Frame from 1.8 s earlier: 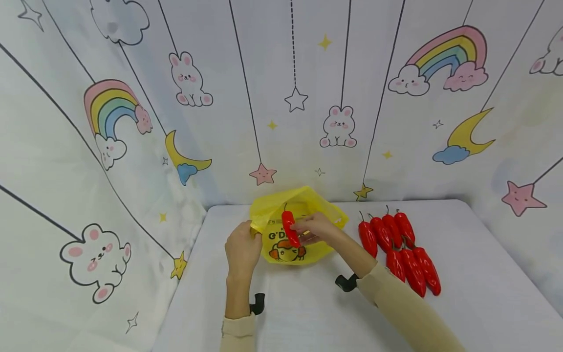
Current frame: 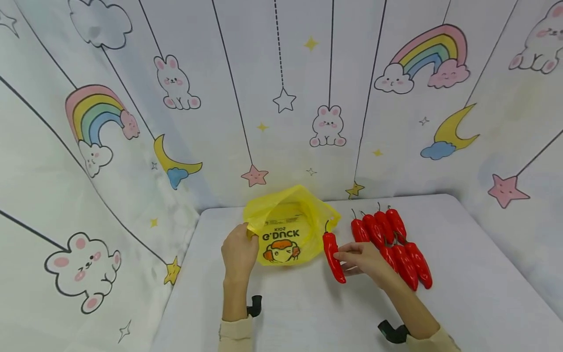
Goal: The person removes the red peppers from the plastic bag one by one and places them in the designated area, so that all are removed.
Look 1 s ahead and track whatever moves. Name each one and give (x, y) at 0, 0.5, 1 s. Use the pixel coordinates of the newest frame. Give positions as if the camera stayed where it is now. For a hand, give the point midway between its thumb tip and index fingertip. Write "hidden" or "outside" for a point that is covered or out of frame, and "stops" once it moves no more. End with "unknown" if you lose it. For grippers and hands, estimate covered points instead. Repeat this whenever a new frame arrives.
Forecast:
red pepper: (333, 257) (353, 265) hidden
right hand: (338, 255) (359, 265) unknown

